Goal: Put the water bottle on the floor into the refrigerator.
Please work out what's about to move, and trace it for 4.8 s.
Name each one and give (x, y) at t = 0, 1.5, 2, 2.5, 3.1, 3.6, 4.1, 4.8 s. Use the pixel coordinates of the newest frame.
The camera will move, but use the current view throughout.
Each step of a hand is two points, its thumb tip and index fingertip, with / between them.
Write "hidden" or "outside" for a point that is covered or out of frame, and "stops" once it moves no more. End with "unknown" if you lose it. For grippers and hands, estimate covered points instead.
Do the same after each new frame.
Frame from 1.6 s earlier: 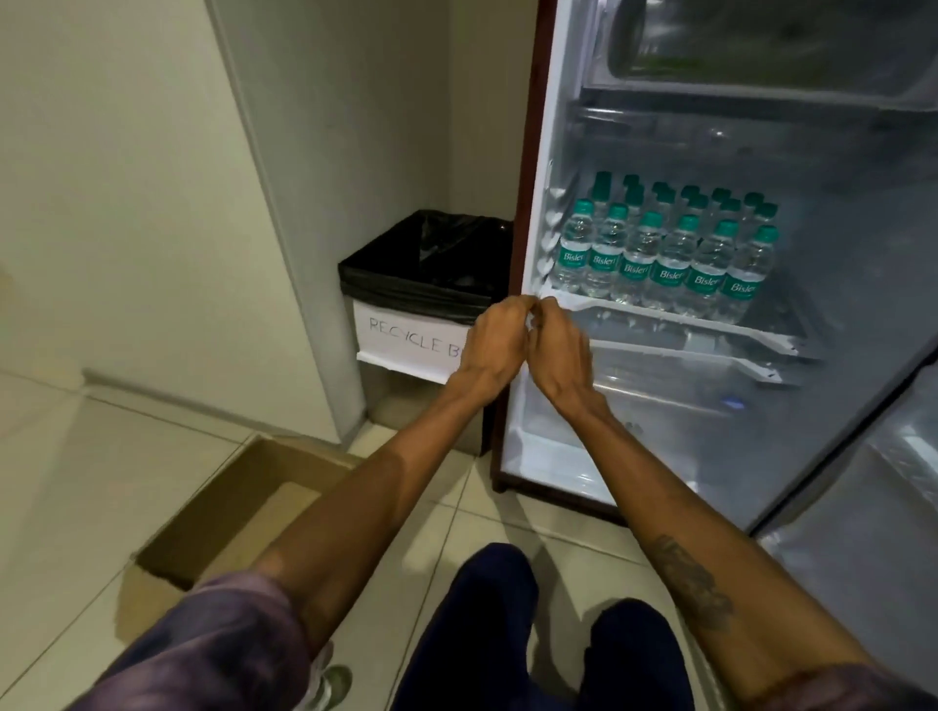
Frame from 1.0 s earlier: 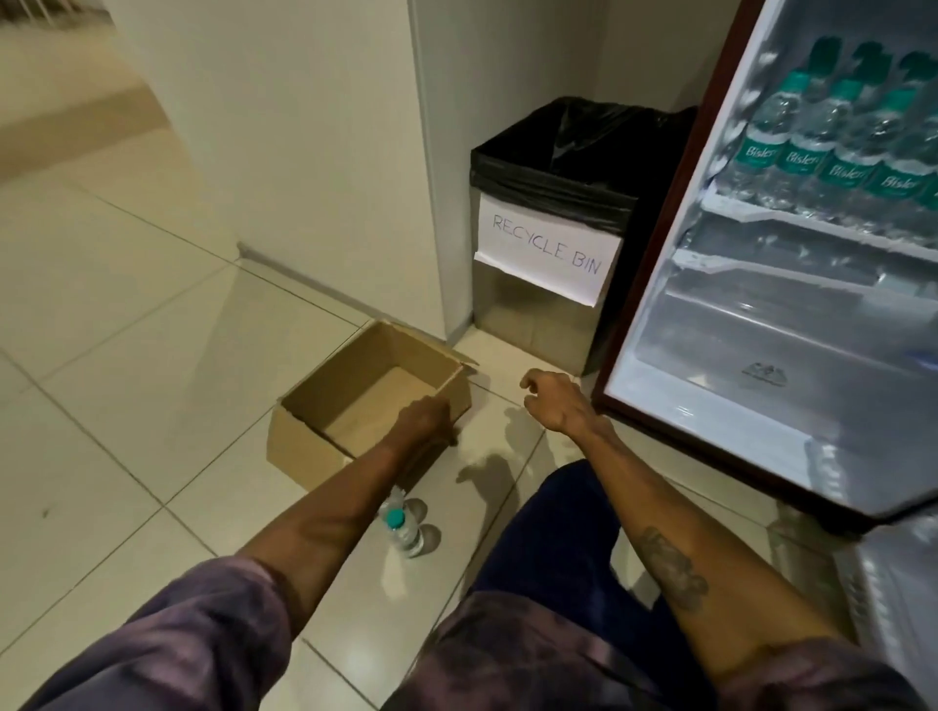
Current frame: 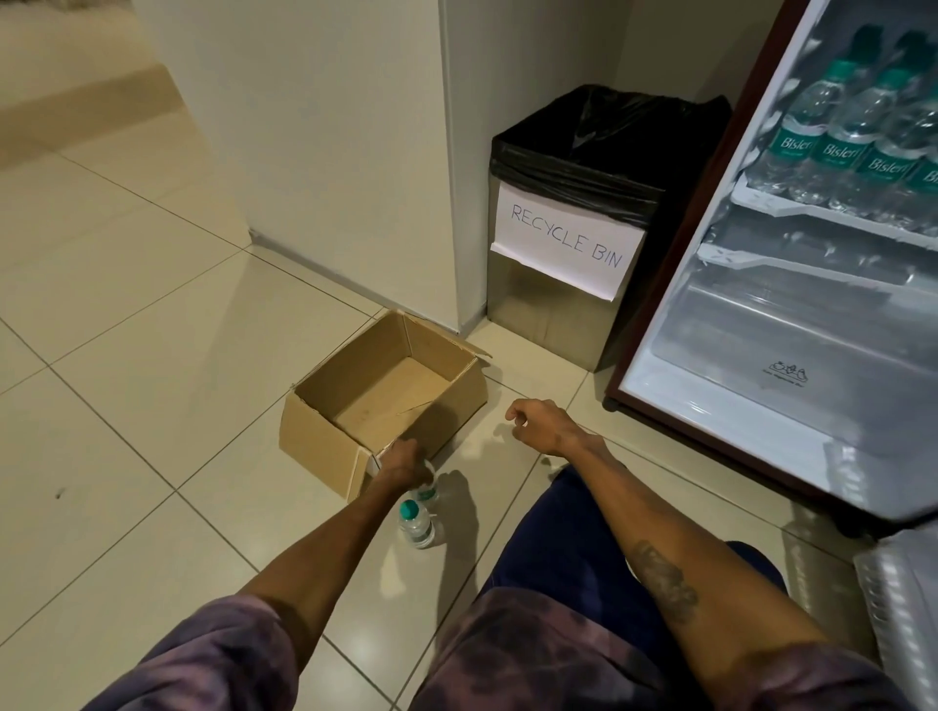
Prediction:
small water bottle with teal cap: (424, 484) (559, 414) (698, 352) (854, 263) outside outside outside outside
small water bottle with teal cap: (418, 523) (450, 503) (595, 380) (703, 300) (921, 77) outside outside outside
left hand: (432, 475)/(425, 459) (456, 492)/(454, 460) (600, 383)/(594, 351) (725, 296)/(713, 266) outside outside outside outside
right hand: (522, 429)/(510, 416) (532, 412)/(558, 383) (628, 361)/(655, 344) (746, 275)/(779, 260) outside outside outside outside

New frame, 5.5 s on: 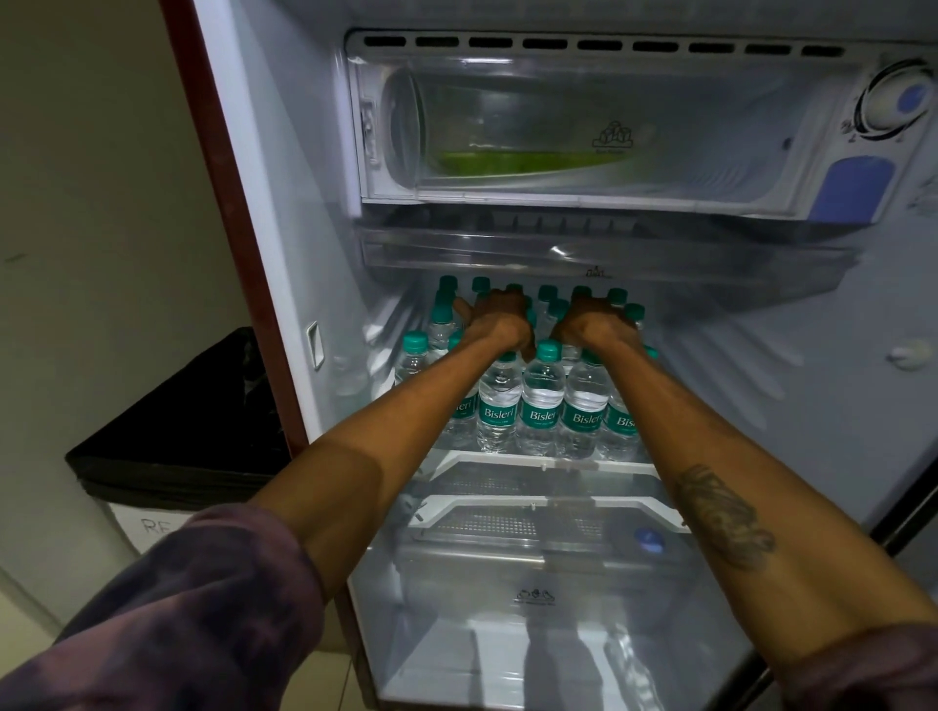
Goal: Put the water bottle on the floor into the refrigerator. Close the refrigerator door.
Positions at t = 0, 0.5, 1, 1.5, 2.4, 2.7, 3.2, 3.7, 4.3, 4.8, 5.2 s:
left hand: (528, 357)/(517, 322) (525, 358)/(525, 330) (533, 338)/(534, 303) (537, 330)/(529, 291) (567, 245)/(538, 252) (572, 43)/outside (539, 40)/outside (535, 82)/outside (544, 20)/outside outside unknown
right hand: (549, 334)/(571, 322) (552, 334)/(570, 330) (560, 311)/(580, 303) (573, 308)/(586, 321) (625, 204)/(618, 242) outside outside (543, 47)/outside (551, 33)/outside outside unknown

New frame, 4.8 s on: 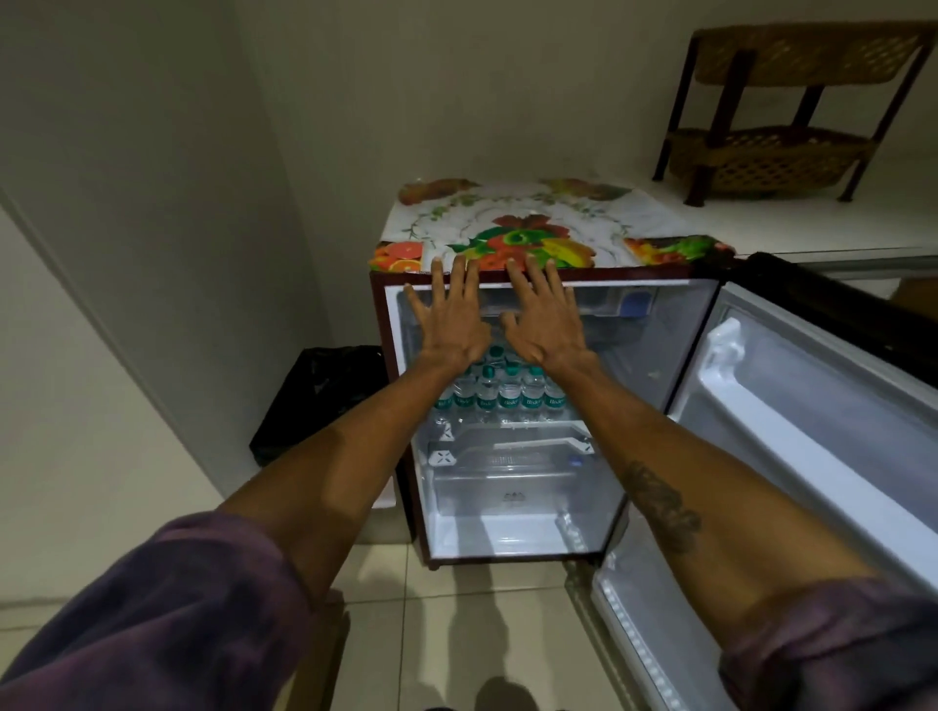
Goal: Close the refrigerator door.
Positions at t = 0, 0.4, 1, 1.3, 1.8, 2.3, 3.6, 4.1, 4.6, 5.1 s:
maroon refrigerator door: (806, 469) (806, 469) (806, 469) (806, 469) (868, 542) (839, 549) (573, 435) (569, 409) (566, 409) (578, 442)
left hand: (485, 321)/(471, 258) (500, 291)/(465, 242) (609, 272)/(561, 240) (783, 320)/(707, 287) (925, 406)/(849, 362) outside/(888, 426) (445, 337)/(434, 291) (432, 338)/(420, 267) (429, 337)/(418, 268) (389, 377)/(367, 321)
right hand: (503, 311)/(518, 258) (515, 276)/(535, 236) (645, 246)/(671, 212) (914, 289)/(930, 254) outside outside (514, 352)/(518, 284) (485, 323)/(496, 257) (483, 328)/(495, 258) (417, 348)/(424, 294)

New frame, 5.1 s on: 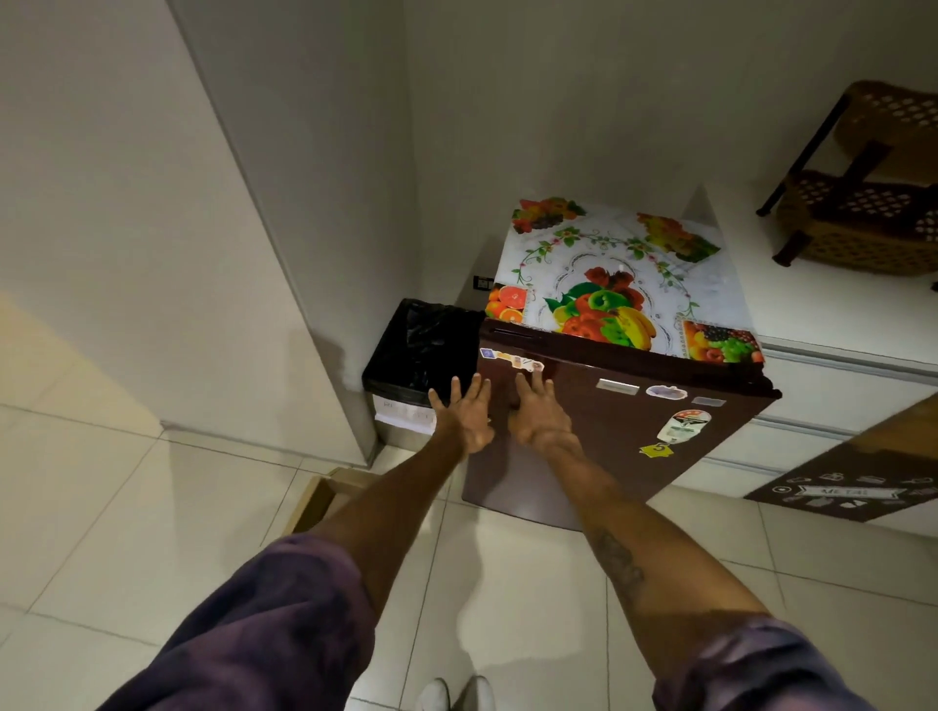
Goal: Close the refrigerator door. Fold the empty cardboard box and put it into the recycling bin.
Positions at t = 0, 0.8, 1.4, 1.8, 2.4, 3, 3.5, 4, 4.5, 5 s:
brown cardboard box: (325, 503) (325, 503) (325, 503) (325, 503) (325, 503) (326, 534) (336, 525) (356, 518) (372, 526) (373, 515)
left hand: (493, 424)/(484, 378) (332, 492)/(324, 449) (248, 517)/(257, 485) (275, 532)/(279, 509) (294, 547)/(290, 523) (298, 546)/(291, 524) (302, 531)/(301, 524) (322, 523)/(317, 523) (328, 533)/(329, 529) (329, 520)/(329, 506)
right hand: (513, 414)/(523, 371) (358, 476)/(371, 445) (302, 520)/(321, 496) (318, 530)/(331, 516) (338, 562)/(350, 551) (342, 576)/(357, 567) (358, 562)/(367, 565) (392, 560)/(391, 563) (415, 543)/(415, 548) (420, 524)/(422, 530)

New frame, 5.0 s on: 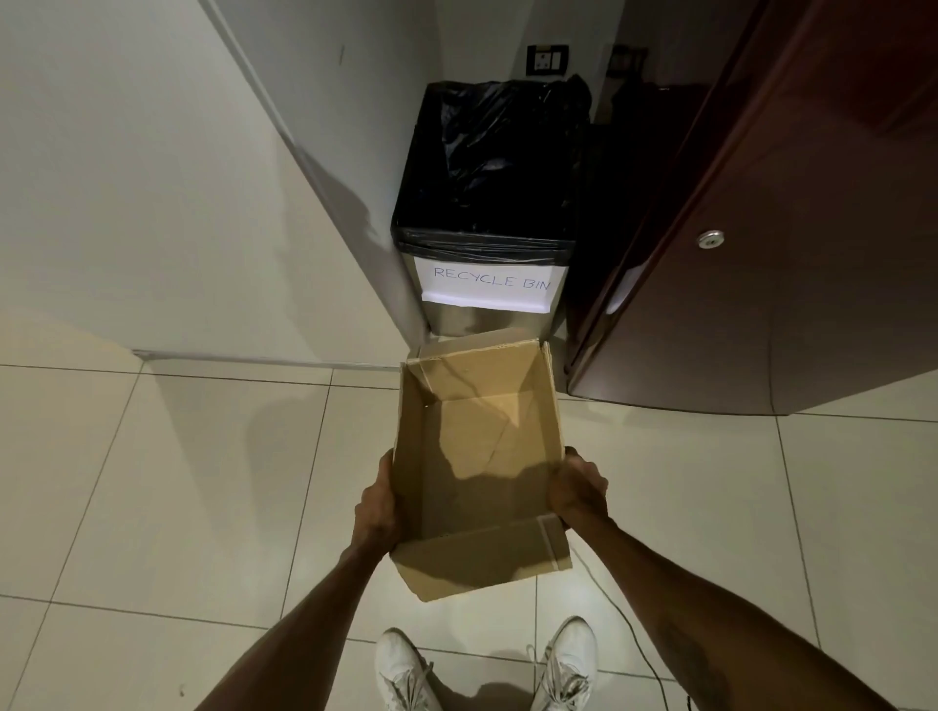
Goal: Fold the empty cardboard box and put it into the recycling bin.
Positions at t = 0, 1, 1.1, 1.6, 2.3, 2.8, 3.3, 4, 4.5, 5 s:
brown cardboard box: (478, 462) (464, 435) (463, 439) (437, 430) (439, 449) (449, 464) (453, 409) (514, 428) (543, 266) (523, 184)
left hand: (400, 478)/(392, 451) (393, 465)/(362, 424) (415, 476)/(380, 418) (446, 501)/(425, 470) (446, 508)/(439, 500) (493, 471)/(485, 456) (466, 446)/(462, 434) (534, 516)/(475, 442) (506, 435)/(473, 363) (485, 231)/(454, 176)
right hand: (557, 462)/(560, 468) (553, 424)/(554, 412) (551, 430)/(555, 414) (542, 437)/(547, 411) (540, 451)/(547, 425) (535, 447)/(546, 430) (544, 421)/(555, 408) (561, 393)/(568, 382) (557, 273)/(555, 283) (530, 232)/(541, 188)

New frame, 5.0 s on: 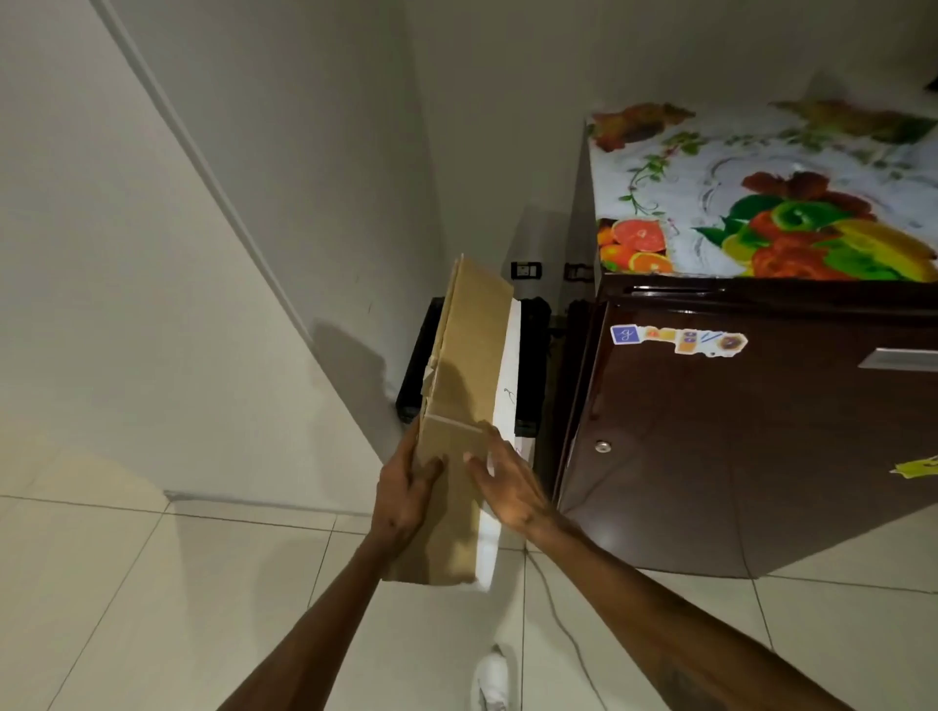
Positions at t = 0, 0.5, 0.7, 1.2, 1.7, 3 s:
brown cardboard box: (462, 425) (467, 385) (467, 376) (473, 367) (478, 373) (482, 364)
left hand: (439, 451)/(425, 414) (449, 387)/(448, 372) (449, 377)/(447, 372) (457, 366)/(452, 375) (459, 384)/(459, 392) (460, 401)/(464, 404)
right hand: (467, 452)/(480, 418) (472, 427)/(505, 392) (480, 407)/(518, 386) (485, 385)/(511, 377) (494, 381)/(508, 378) (489, 395)/(485, 392)

